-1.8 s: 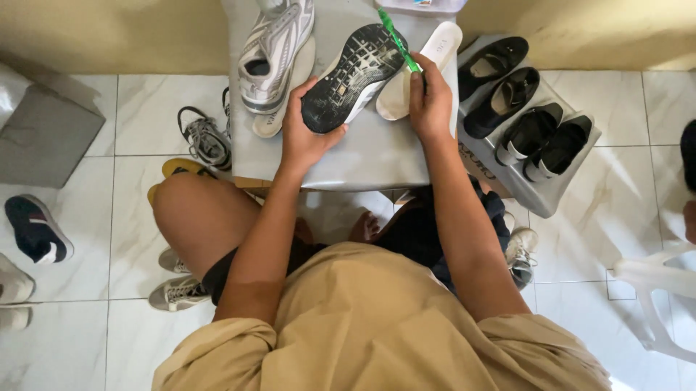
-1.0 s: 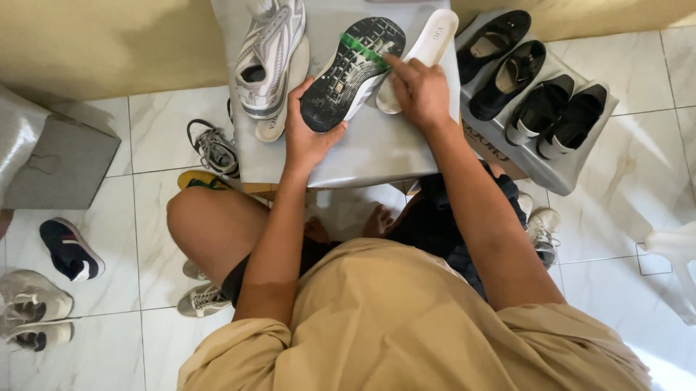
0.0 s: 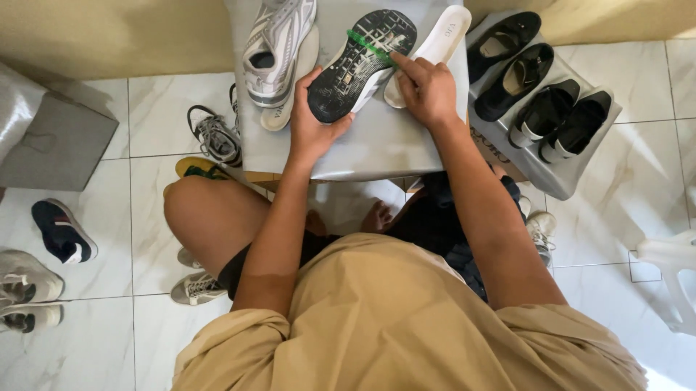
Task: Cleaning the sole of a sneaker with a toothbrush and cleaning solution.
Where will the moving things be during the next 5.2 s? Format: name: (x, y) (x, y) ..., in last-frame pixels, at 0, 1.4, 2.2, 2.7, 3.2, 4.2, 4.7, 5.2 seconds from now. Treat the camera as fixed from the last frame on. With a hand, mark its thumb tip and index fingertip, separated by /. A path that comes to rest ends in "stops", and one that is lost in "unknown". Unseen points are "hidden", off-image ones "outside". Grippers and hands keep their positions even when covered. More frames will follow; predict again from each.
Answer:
green toothbrush: (377, 52) (381, 52) (393, 41) (384, 48) (389, 45) (382, 50) (388, 43) (406, 34)
right hand: (402, 74)/(396, 57) (404, 73)/(398, 58) (412, 66)/(408, 49) (407, 73)/(399, 54) (410, 71)/(405, 53) (401, 71)/(393, 52) (405, 67)/(398, 48) (420, 58)/(415, 38)

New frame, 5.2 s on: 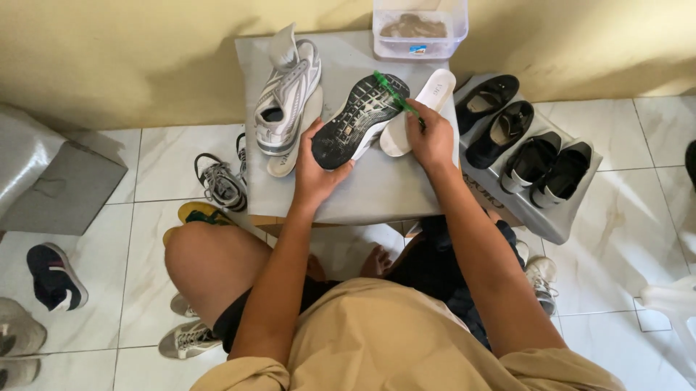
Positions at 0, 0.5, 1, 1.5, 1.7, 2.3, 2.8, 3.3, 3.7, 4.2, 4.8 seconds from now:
green toothbrush: (399, 99) (382, 107) (385, 110) (393, 100) (381, 115) (384, 109) (397, 98) (384, 110) (395, 100) (389, 107) (383, 111)
right hand: (412, 118)/(407, 102) (399, 125)/(393, 109) (399, 126)/(393, 110) (407, 121)/(401, 105) (397, 130)/(390, 116) (399, 128)/(392, 113) (410, 118)/(403, 104) (398, 126)/(391, 113) (409, 118)/(402, 103) (402, 125)/(396, 110) (398, 128)/(391, 114)

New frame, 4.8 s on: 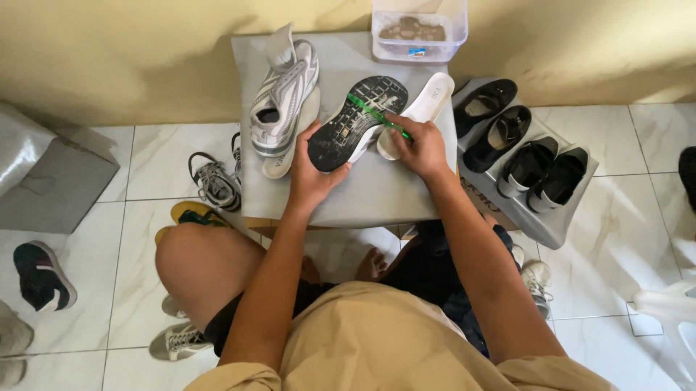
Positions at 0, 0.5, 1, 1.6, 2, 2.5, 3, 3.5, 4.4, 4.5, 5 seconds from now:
green toothbrush: (378, 115) (394, 102) (381, 111) (379, 116) (387, 106) (379, 111) (398, 94) (375, 112) (388, 104) stops
right hand: (394, 132)/(387, 118) (406, 122)/(400, 107) (396, 129)/(390, 115) (391, 132)/(385, 118) (400, 125)/(395, 110) (391, 128)/(384, 114) (409, 117)/(405, 101) (391, 129)/(384, 114) (398, 122)/(393, 106) stops

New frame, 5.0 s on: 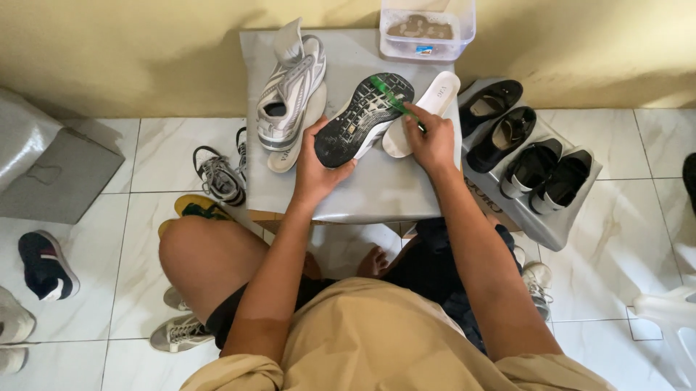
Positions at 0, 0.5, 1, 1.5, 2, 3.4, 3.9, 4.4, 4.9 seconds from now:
green toothbrush: (397, 102) (388, 108) (382, 114) (384, 111) (381, 121) (465, 29) (453, 25) stops
black cloth: (447, 264) (447, 264) (447, 264) (447, 264) (447, 264) (447, 264) (447, 264) (447, 264) (461, 252)
right hand: (408, 120)/(402, 107) (403, 123)/(395, 109) (398, 129)/(389, 116) (401, 126)/(392, 113) (397, 131)/(388, 121) (476, 33)/(477, 34) (502, 21)/(500, 33) (543, 20)/(530, 16) (427, 259)/(448, 234)

